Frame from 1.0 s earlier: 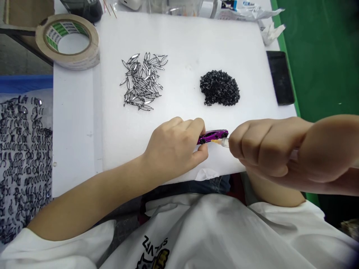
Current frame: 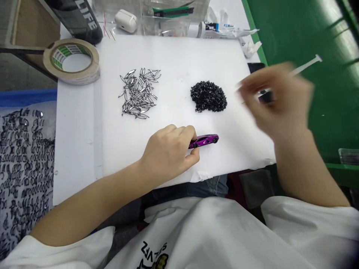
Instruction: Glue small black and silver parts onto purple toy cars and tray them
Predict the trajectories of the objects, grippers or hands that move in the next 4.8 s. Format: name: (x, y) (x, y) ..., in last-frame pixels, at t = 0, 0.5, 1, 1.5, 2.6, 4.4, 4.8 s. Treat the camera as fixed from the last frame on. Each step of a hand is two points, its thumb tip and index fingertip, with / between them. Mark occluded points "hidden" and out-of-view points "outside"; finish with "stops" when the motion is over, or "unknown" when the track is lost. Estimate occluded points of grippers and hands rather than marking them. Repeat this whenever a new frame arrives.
purple toy car: (202, 140) (202, 140) (202, 141) (202, 141) (204, 140) (202, 148) (202, 148)
white wiping cloth: (200, 176) (200, 176) (200, 176) (200, 176) (200, 176) (184, 188) (199, 196)
silver black-edged window piece: hidden hidden hidden hidden hidden (227, 201) (210, 196)
tiny black plastic part: hidden hidden (215, 122) (214, 123) (198, 147) hidden hidden
left hand: (191, 145)/(191, 142) (191, 145)/(190, 142) (192, 145)/(190, 141) (191, 145)/(191, 140) (193, 145)/(190, 140) (181, 189)/(187, 185) (209, 199)/(205, 195)

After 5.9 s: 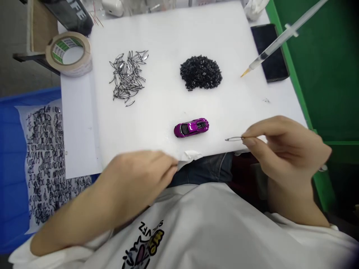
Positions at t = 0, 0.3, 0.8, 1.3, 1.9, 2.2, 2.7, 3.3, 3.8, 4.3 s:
purple toy car: (191, 128) (192, 127) (187, 117) (189, 116) (180, 129) (180, 129) (180, 129) (180, 129) (189, 128) (191, 117)
silver black-edged window piece: (234, 139) (204, 109) (191, 113) (193, 111) (171, 126) (170, 125) (178, 119) (193, 107) (201, 110) (187, 113)
left hand: (175, 167)/(175, 165) (182, 133)/(187, 120) (183, 118)/(185, 112) (177, 118)/(183, 119) (163, 115)/(168, 115) (160, 106)/(166, 105) (159, 104)/(167, 103) (193, 116)/(196, 119) (186, 137)/(188, 117) (183, 120)/(182, 111)
right hand: (246, 138)/(246, 143) (210, 106)/(211, 109) (204, 113)/(202, 112) (203, 113)/(200, 111) (203, 122)/(201, 122) (176, 124)/(174, 128) (169, 115)/(176, 120) (192, 98)/(190, 104) (205, 109)/(208, 111) (201, 108)/(200, 109)

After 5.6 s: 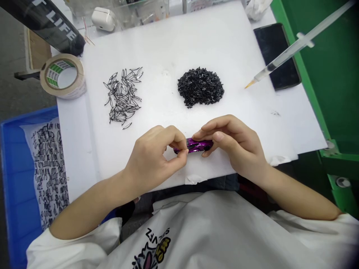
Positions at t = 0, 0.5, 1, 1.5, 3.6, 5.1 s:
left hand: (180, 147)/(182, 151) (185, 154)/(188, 142) (183, 159)/(188, 141) (183, 153)/(188, 138) (183, 140)/(183, 139) (170, 128)/(178, 129)
right hand: (213, 134)/(205, 131) (210, 144)/(202, 140) (200, 155)/(191, 142) (200, 154)/(191, 144) unknown

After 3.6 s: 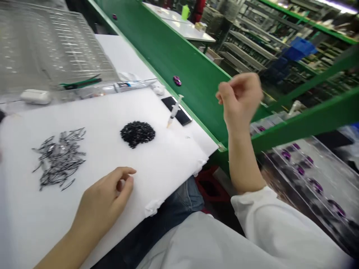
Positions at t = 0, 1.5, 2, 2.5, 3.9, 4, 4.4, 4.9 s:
purple toy car: hidden (165, 164) (143, 184) (140, 176) stops
glue syringe with orange tip: (176, 109) (176, 109) (176, 109) (152, 134) (154, 153) (154, 153) (153, 154) (154, 131)
left hand: (131, 177)/(133, 176) (118, 171)/(126, 170) (135, 196)/(135, 178) (131, 185)/(131, 177) stops
right hand: (222, 85)/(222, 89) (161, 158)/(163, 151) (181, 113)/(187, 94) (148, 125)/(149, 122) (153, 141)/(159, 166) (153, 141)/(161, 165) (151, 142)/(160, 169) (156, 115)/(157, 130)

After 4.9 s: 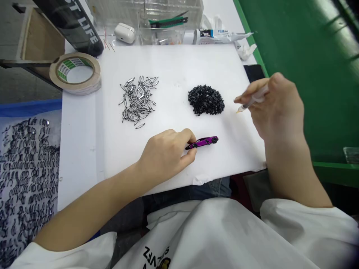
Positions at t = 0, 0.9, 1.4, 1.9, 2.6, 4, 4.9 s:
glue syringe with orange tip: (260, 95) (265, 141) (259, 124) (273, 72) stops
tiny black plastic part: hidden hidden hidden hidden (209, 114) (205, 144) (199, 146)
right hand: (297, 65)/(264, 96) (310, 128)/(265, 153) (312, 73)/(254, 127) (263, 72)/(250, 80) (211, 115)/(211, 118) (211, 143)/(213, 145) (206, 146)/(202, 147)

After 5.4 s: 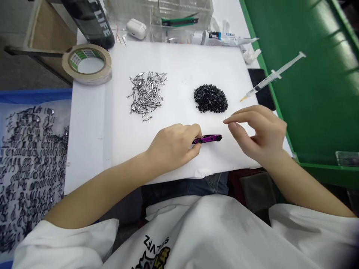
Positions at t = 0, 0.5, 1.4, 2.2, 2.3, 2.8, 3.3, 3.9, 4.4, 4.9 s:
purple toy car: (206, 139) (205, 147) (205, 147) (205, 147) (205, 147) (205, 147) (205, 147) (204, 147) (206, 145) (205, 143)
white wiping cloth: (203, 173) (198, 173) (192, 173) (193, 191) (193, 194) (198, 183) (197, 180) (201, 173) stops
silver black-edged window piece: (147, 119) hidden hidden (206, 201) (208, 198) (211, 193) (214, 187) (236, 124) (219, 137) (215, 135)
left hand: (196, 143)/(197, 139) (210, 220)/(211, 202) (192, 189)/(183, 185) unknown
right hand: (230, 125)/(224, 126) (161, 119)/(159, 121) (230, 199)/(226, 204) (214, 198)/(208, 200) (213, 196)/(208, 198) (211, 191)/(209, 191) (225, 187)/(223, 188) (242, 126)/(240, 127) (224, 137)/(220, 136) (223, 135)/(221, 135)

